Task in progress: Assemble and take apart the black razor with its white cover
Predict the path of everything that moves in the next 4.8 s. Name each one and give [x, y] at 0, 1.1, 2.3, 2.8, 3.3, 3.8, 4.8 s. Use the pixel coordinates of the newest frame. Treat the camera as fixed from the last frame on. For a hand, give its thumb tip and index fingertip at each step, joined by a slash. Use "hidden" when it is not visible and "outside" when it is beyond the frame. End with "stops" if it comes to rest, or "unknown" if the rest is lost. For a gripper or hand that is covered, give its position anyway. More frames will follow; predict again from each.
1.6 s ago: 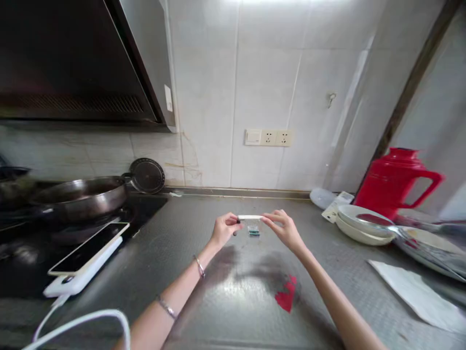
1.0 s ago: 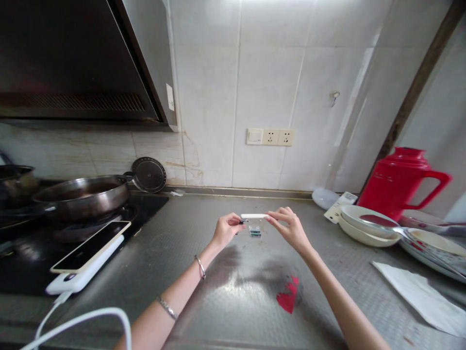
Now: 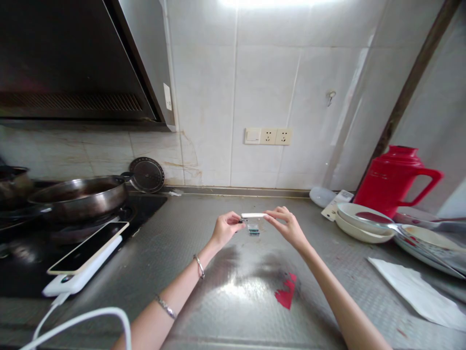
black and silver razor handle: [240, 221] [240, 220] [240, 220] [231, 211] [233, 212] [235, 212] [238, 212]
white toothbrush: [261, 215] [262, 218] [269, 216] [253, 213] [255, 226] [252, 228] [257, 224]
left hand: [247, 226]/[241, 224] [248, 226]/[243, 224] [247, 225]/[241, 223] [236, 214]/[234, 215] [232, 213]/[237, 217] unknown
right hand: [266, 217]/[262, 215] [268, 220]/[263, 217] [274, 218]/[270, 216] [256, 220]/[251, 217] [256, 234]/[253, 229] [253, 239]/[253, 225] [259, 239]/[258, 224]

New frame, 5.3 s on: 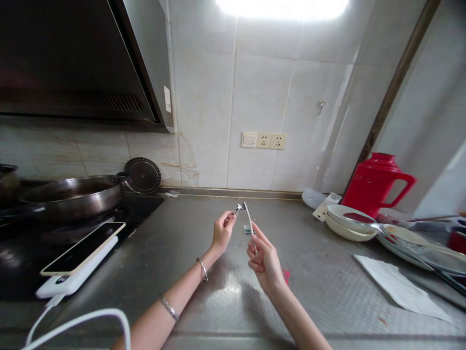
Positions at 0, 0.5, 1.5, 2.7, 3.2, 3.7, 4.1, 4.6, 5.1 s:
white toothbrush: [250, 225] [247, 227] [244, 227] [264, 197] [252, 213] [250, 214] [248, 215] [247, 218] [254, 217]
right hand: [253, 237]/[252, 224] [248, 240]/[248, 227] [246, 238]/[246, 225] [267, 199]/[259, 213] [255, 212]/[257, 225] [255, 213]/[257, 226] [254, 214]/[255, 229] [254, 215]/[255, 230] [261, 214]/[264, 226]

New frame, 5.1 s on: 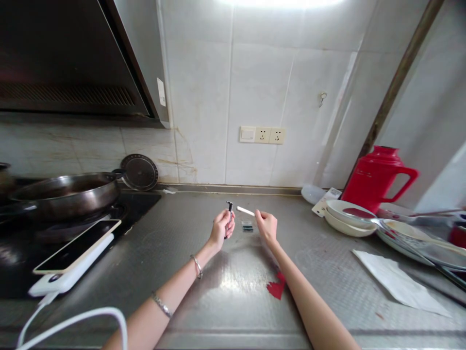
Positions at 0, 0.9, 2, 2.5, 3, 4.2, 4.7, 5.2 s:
white toothbrush: [251, 213] [251, 209] [233, 223] [231, 226] [236, 219] [241, 208] stops
right hand: [258, 211]/[261, 223] [259, 204]/[265, 219] [235, 232]/[232, 234] [234, 235]/[231, 237] [235, 231]/[234, 232] [245, 209]/[251, 221] stops

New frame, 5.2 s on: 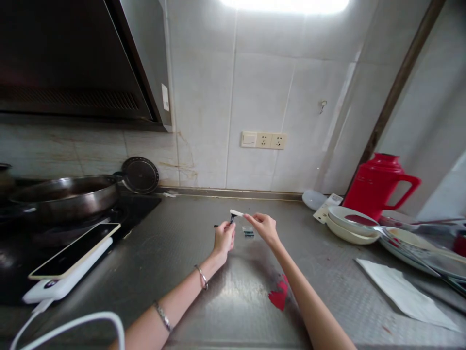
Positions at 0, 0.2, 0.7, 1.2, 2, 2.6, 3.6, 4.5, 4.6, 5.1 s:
black and silver razor handle: [232, 221] [231, 217] [225, 213] [229, 217] stops
white toothbrush: [243, 216] [249, 214] [251, 213] [247, 213] [257, 210] [245, 247] stops
right hand: [249, 214]/[253, 225] [252, 214]/[256, 224] [252, 213]/[255, 223] [250, 214]/[254, 223] [255, 211]/[250, 215] [244, 236]/[245, 242] [253, 222]/[250, 224] [249, 231]/[248, 234] [250, 230]/[248, 234] [249, 226]/[247, 228]

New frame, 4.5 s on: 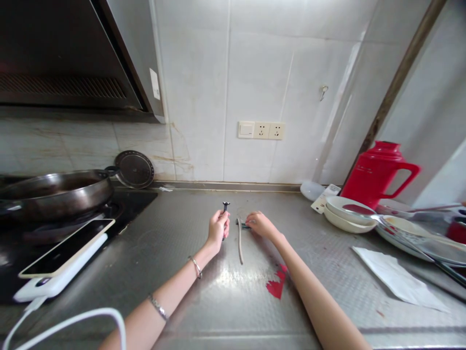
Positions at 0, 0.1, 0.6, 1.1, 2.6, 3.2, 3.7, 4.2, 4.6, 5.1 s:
black and silver razor handle: [225, 209] [225, 209] [226, 210] [225, 213] [234, 217] [234, 218] [233, 218] [229, 219] [230, 219] [229, 230]
razor blade cartridge: [245, 224] [245, 224] [244, 216] [238, 207] [235, 206] [234, 206] [234, 206] [231, 198] [227, 204] [228, 218]
left hand: [230, 212]/[229, 217] [230, 212]/[228, 217] [230, 213]/[229, 218] [225, 212]/[231, 214] [239, 220]/[235, 220] [240, 221]/[236, 221] [238, 219]/[235, 220] [230, 210]/[235, 208] [226, 209]/[229, 213] [215, 208]/[218, 208]
right hand: [247, 223]/[246, 226] [248, 222]/[246, 226] [247, 218]/[245, 220] [243, 209]/[238, 206] [241, 207]/[237, 206] [241, 208]/[237, 208] [240, 207]/[236, 207] [231, 217]/[232, 227] [229, 219]/[235, 230] [231, 232]/[235, 239]

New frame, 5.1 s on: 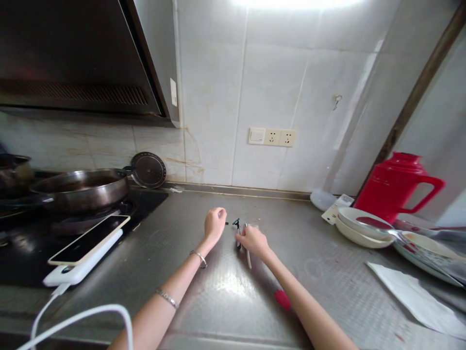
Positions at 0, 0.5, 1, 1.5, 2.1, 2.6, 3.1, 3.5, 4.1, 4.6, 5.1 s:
razor blade cartridge: [226, 224] [226, 224] [226, 224] [228, 222] [236, 224] [241, 226] [257, 221] [255, 229] stops
left hand: [225, 211]/[227, 212] [226, 213]/[228, 213] [225, 217]/[227, 219] [224, 223]/[224, 226] [236, 221]/[237, 227] [237, 225]/[237, 232] [230, 220]/[235, 220] [231, 223]/[236, 224] [239, 225]/[236, 234] [242, 241]/[237, 245] [241, 239]/[236, 243]
right hand: [240, 236]/[243, 243] [240, 234]/[244, 238] [254, 218]/[257, 232] [257, 218]/[259, 230] [250, 222]/[246, 219] [242, 232]/[240, 228] [261, 223]/[259, 223] [259, 229]/[259, 230] [259, 230]/[258, 229] [260, 226]/[258, 228] [256, 224]/[253, 225]

